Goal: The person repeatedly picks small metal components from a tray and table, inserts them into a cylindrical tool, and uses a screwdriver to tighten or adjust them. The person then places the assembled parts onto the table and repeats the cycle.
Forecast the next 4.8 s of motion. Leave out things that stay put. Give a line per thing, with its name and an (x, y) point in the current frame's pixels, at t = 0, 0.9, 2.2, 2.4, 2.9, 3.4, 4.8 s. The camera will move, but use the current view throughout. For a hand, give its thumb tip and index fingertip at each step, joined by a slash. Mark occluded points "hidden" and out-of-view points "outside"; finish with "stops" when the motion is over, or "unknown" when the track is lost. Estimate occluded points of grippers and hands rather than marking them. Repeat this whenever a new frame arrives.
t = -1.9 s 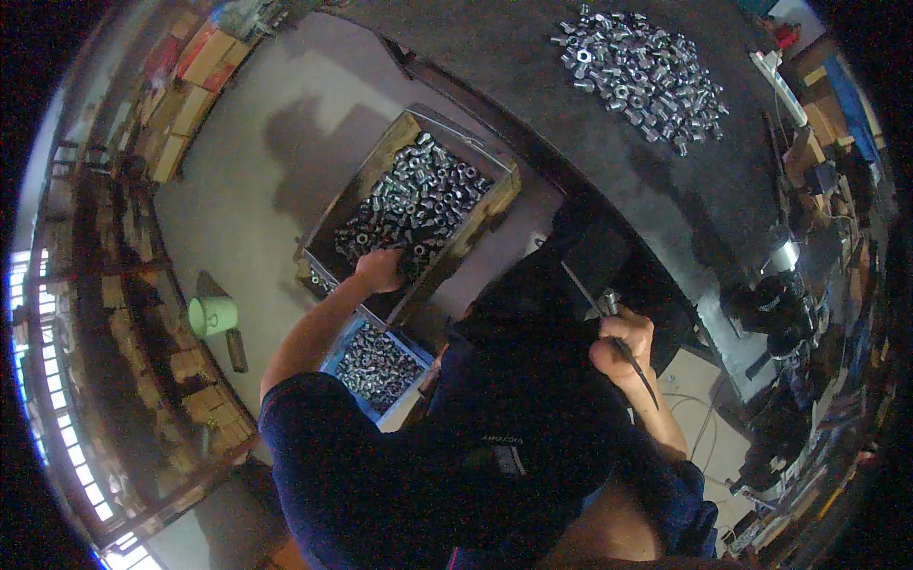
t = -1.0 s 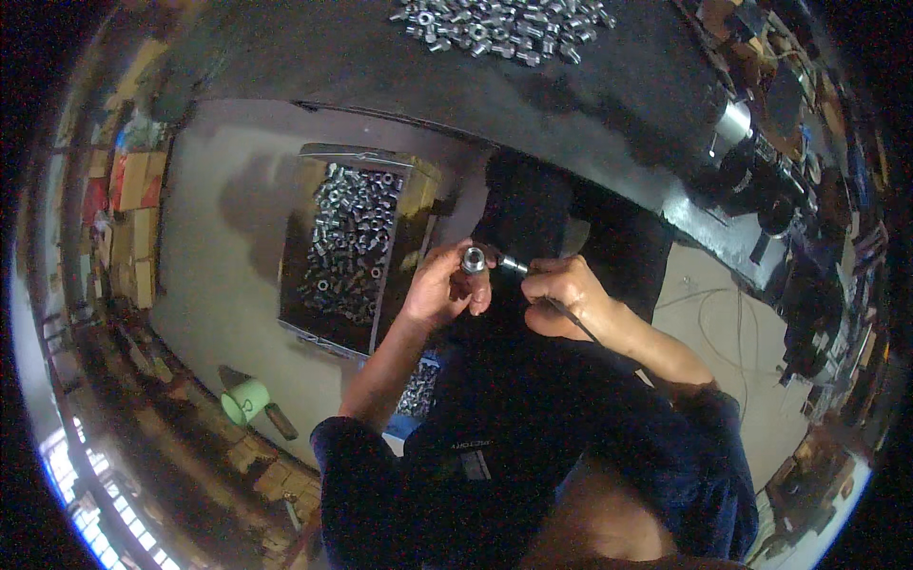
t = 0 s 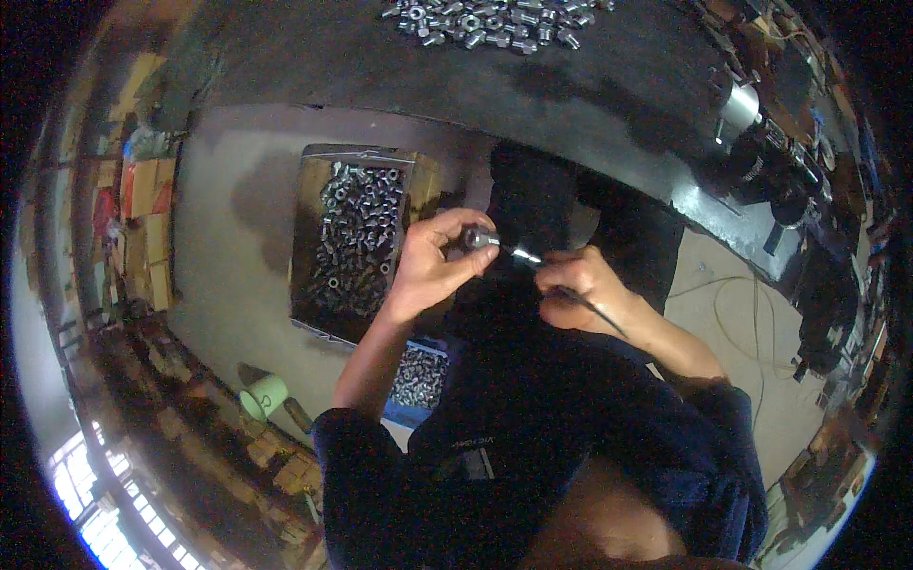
long thin metal file: (556, 289) (570, 264) (571, 274) (572, 272) (573, 276) (548, 302) (578, 306)
cylindrical steel plug gauge: (526, 258) (556, 245) (562, 246) (560, 244) (559, 248) (514, 270) (567, 285)
small steel hex fitting: (479, 238) (493, 189) hidden hidden hidden hidden hidden
small steel hex fitting: hidden hidden hidden hidden hidden (471, 261) (460, 225)
left hand: (492, 251)/(491, 231) (497, 199)/(495, 176) (370, 283)/(369, 271) (368, 284)/(366, 273) (366, 289)/(358, 282) (461, 246)/(484, 263) (464, 234)/(465, 212)
right hand: (546, 312)/(552, 294) (563, 287)/(577, 283) (569, 294)/(580, 291) (569, 294)/(580, 292) (565, 297)/(581, 291) (533, 323)/(550, 307) (566, 330)/(592, 320)

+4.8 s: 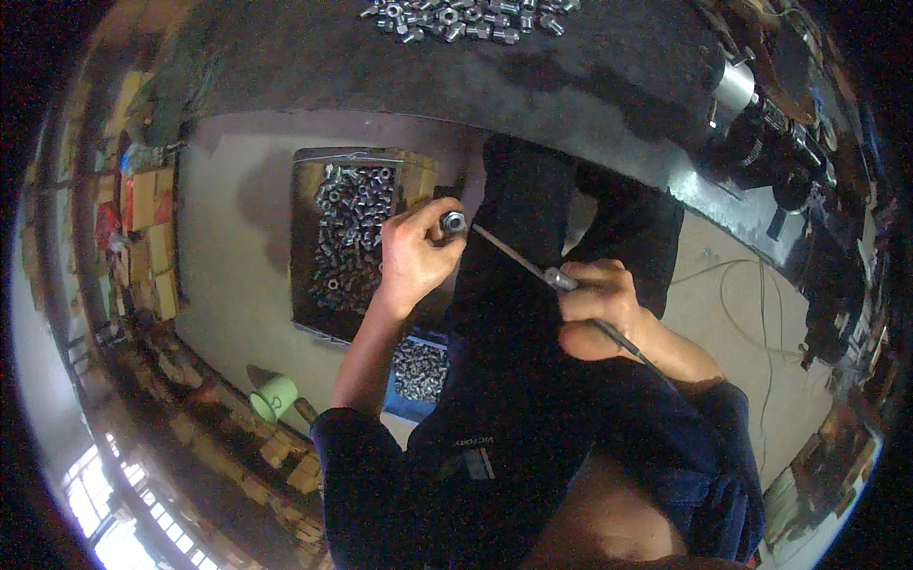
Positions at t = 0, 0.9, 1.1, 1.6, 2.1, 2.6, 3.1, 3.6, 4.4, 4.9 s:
long thin metal file: (573, 302) (627, 252) (752, 263) (610, 491) (552, 527) (552, 276) (545, 288) (539, 300) (534, 300) (553, 318)
cylindrical steel plug gauge: (562, 281) (640, 224) (819, 325) (854, 333) (786, 295) (587, 227) (522, 259) (503, 264) (505, 266) (533, 293)
small steel hex fitting: (452, 222) (492, 125) (512, 4) hidden hidden hidden hidden hidden hidden hidden
small steel hex fitting: hidden hidden hidden hidden hidden hidden (352, 261) (469, 257) (477, 253) (444, 233)
left hand: (457, 231)/(456, 209) (503, 132)/(502, 115) (525, 19)/outside (403, 109)/(399, 94) (350, 270)/(343, 258) (376, 286)/(377, 274) (367, 262)/(365, 259) (454, 238)/(478, 254) (491, 269)/(492, 246) (448, 239)/(445, 220)
right hand: (562, 326)/(588, 316) (611, 298)/(635, 291) (831, 411)/(802, 376) unknown

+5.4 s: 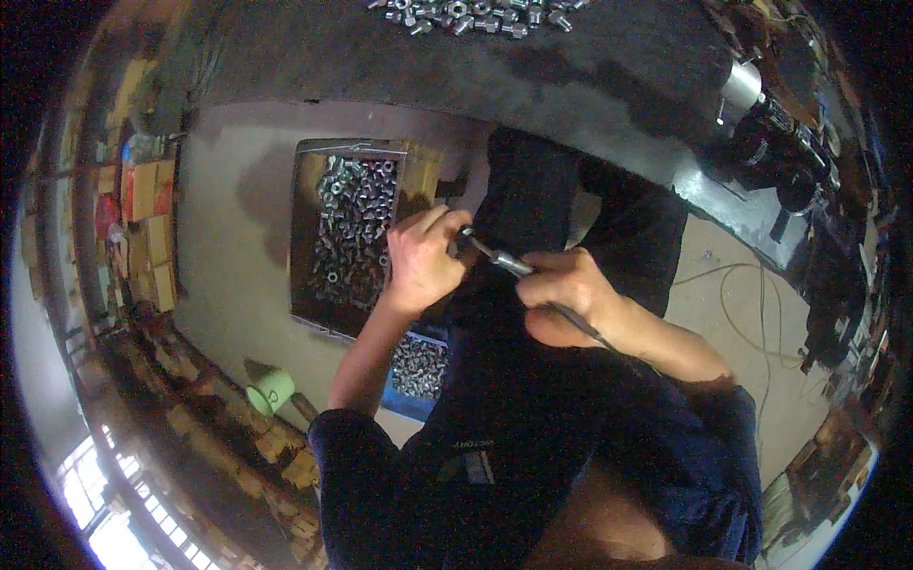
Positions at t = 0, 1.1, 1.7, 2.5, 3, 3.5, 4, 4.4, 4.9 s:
long thin metal file: (548, 301) (570, 277) (556, 278) (563, 277) (561, 280) (548, 291) (543, 291) (545, 286) (569, 300)
cylindrical steel plug gauge: (514, 265) (559, 250) (540, 247) (544, 246) (541, 248) (516, 255) (509, 255) (519, 252) (552, 272)
small steel hex fitting: (464, 237) (399, 23) hidden hidden hidden hidden hidden hidden hidden
small steel hex fitting: hidden hidden hidden hidden hidden (477, 250) (478, 243) (494, 236) (452, 210)
left hand: (467, 242)/(465, 223) (409, 30)/(403, 15) (368, 282)/(357, 268) (339, 300)/(334, 291) (342, 285)/(334, 278) (458, 223)/(491, 239) (491, 241)/(487, 237) (502, 252)/(502, 228) (454, 224)/(456, 196)
right hand: (534, 321)/(554, 306) (561, 299)/(573, 295) (553, 301)/(563, 295) (563, 294)/(569, 290) (553, 303)/(566, 294) (533, 312)/(548, 295) (530, 312)/(540, 292) (534, 307)/(544, 289) (558, 321)/(587, 312)

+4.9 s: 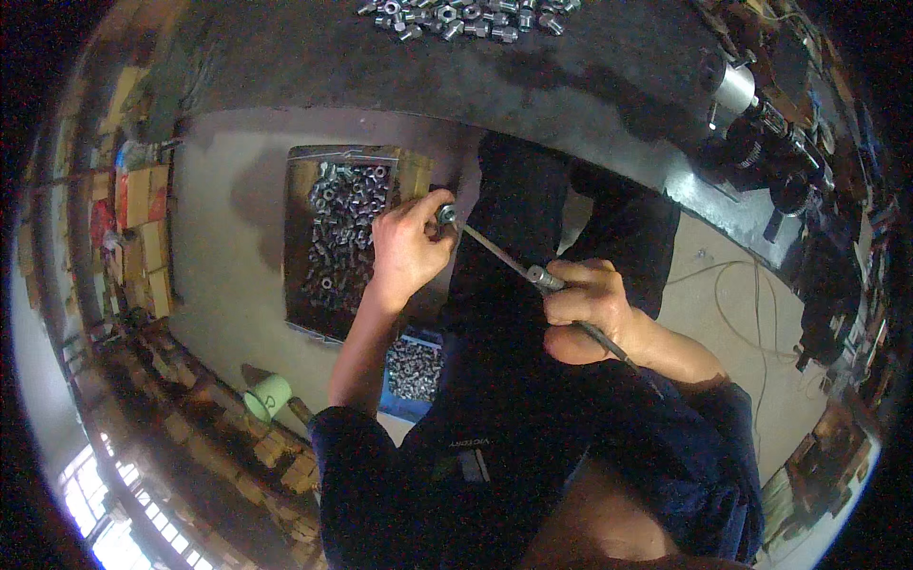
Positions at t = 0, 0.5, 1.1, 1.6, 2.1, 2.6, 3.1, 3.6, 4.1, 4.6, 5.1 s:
long thin metal file: (562, 305) (529, 280) (593, 267) (576, 274) (565, 271) (565, 270) (545, 282) (529, 283) (538, 294) (537, 278) (544, 284)
cylindrical steel plug gauge: (545, 278) (490, 238) (587, 233) (569, 242) (552, 237) (551, 238) (519, 251) (497, 252) (507, 259) (509, 258) (514, 244)
small steel hex fitting: (445, 215) (486, 219) (547, 87) outside stops
small steel hex fitting: hidden hidden hidden hidden hidden hidden (394, 221) (469, 247) (486, 255) (495, 255) (489, 234)
left hand: (448, 228)/(450, 201) (485, 225)/(491, 203) outside (330, 190)/(321, 173) (325, 264)/(312, 258) (336, 246)/(324, 243) (405, 229)/(395, 211) (470, 256)/(470, 233) (481, 262)/(492, 244) (480, 260)/(499, 242) (495, 225)/(495, 232)
right hand: (551, 326)/(580, 318) (515, 286)/(527, 274) (579, 280)/(599, 283) (561, 289)/(583, 287) (548, 288)/(571, 286) (557, 289)/(567, 286) (535, 300)/(549, 292) (519, 304)/(528, 289) (524, 302)/(527, 287) (522, 300)/(522, 290) (529, 295)/(541, 279)

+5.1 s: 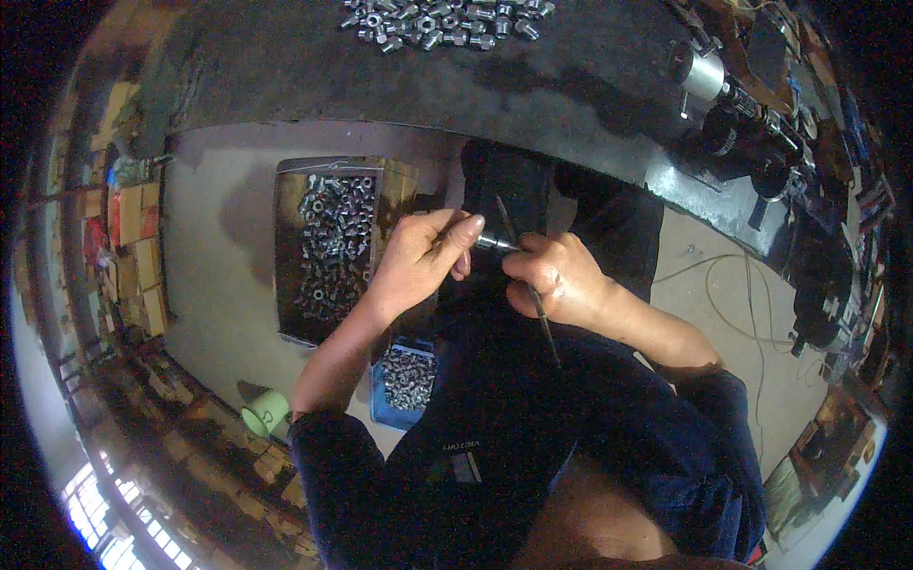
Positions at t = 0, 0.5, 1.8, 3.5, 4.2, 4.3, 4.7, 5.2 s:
long thin metal file: (529, 284) (551, 274) (565, 292) (560, 262) (522, 290) (521, 290) (513, 287) (526, 291)
cylindrical steel plug gauge: (498, 245) (512, 246) (540, 261) (544, 231) (486, 263) (484, 263) (479, 260) (489, 256)
small steel hex fitting: (472, 237) (465, 226) (442, 221) hidden hidden hidden hidden hidden
small steel hex fitting: hidden hidden hidden hidden (421, 260) (440, 257) (452, 258) (461, 251)
left hand: (477, 227)/(479, 234) (467, 233)/(477, 217) (446, 221)/(444, 206) (340, 292)/(335, 283) (428, 267)/(419, 246) (445, 266)/(438, 245) (457, 265)/(458, 242) (460, 266)/(462, 230)
right hand: (515, 294)/(526, 279) (538, 297)/(539, 284) (549, 314)/(578, 301) (554, 279)/(569, 278) (514, 315)/(526, 296) (510, 314)/(520, 296) (506, 309)/(518, 292) (513, 309)/(515, 289)

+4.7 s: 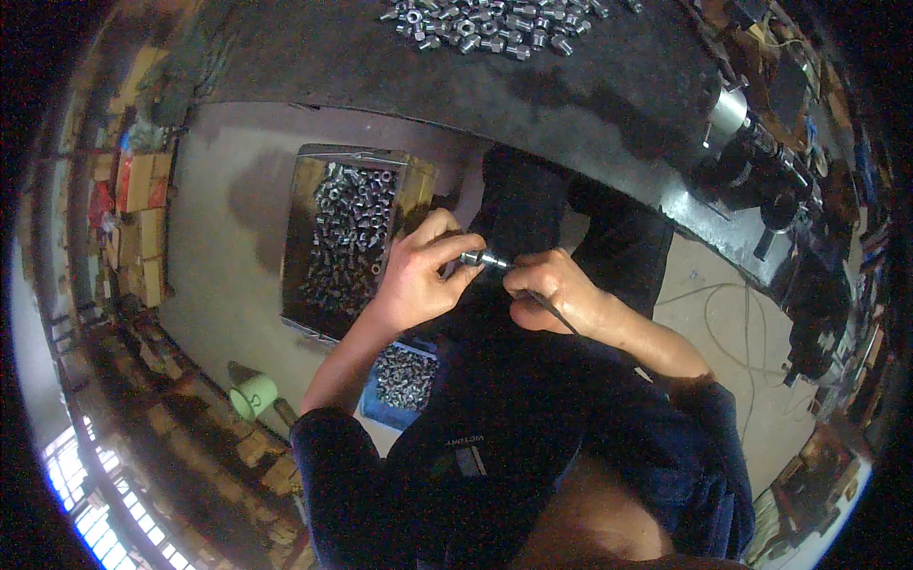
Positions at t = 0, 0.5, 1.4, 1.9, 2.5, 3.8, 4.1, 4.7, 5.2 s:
long thin metal file: (525, 292) (537, 298) (571, 316) (544, 281) (582, 284) (561, 285) (547, 294) (536, 304) (539, 303)
cylindrical steel plug gauge: (495, 262) (505, 260) (545, 288) (513, 247) (570, 250) (546, 255) (525, 263) (505, 268) (509, 267)
small steel hex fitting: (469, 258) (479, 251) (452, 225) (491, 212) hidden hidden hidden hidden hidden
small steel hex fitting: hidden hidden hidden hidden hidden hidden (388, 250) (470, 256) (486, 253)
left hand: (474, 265)/(477, 243) (476, 267)/(483, 231) (448, 235)/(457, 209) (489, 219)/(495, 199) outside (339, 286)/(328, 271) (374, 250)/(383, 237) (460, 234)/(484, 253) (497, 267)/(499, 243)
right hand: (516, 312)/(530, 298) (523, 314)/(527, 294) (555, 332)/(587, 324) (527, 290)/(544, 282) (569, 298)/(589, 297) (549, 304)/(563, 298) (535, 315)/(554, 303) (522, 323)/(535, 306) (522, 319)/(528, 301)

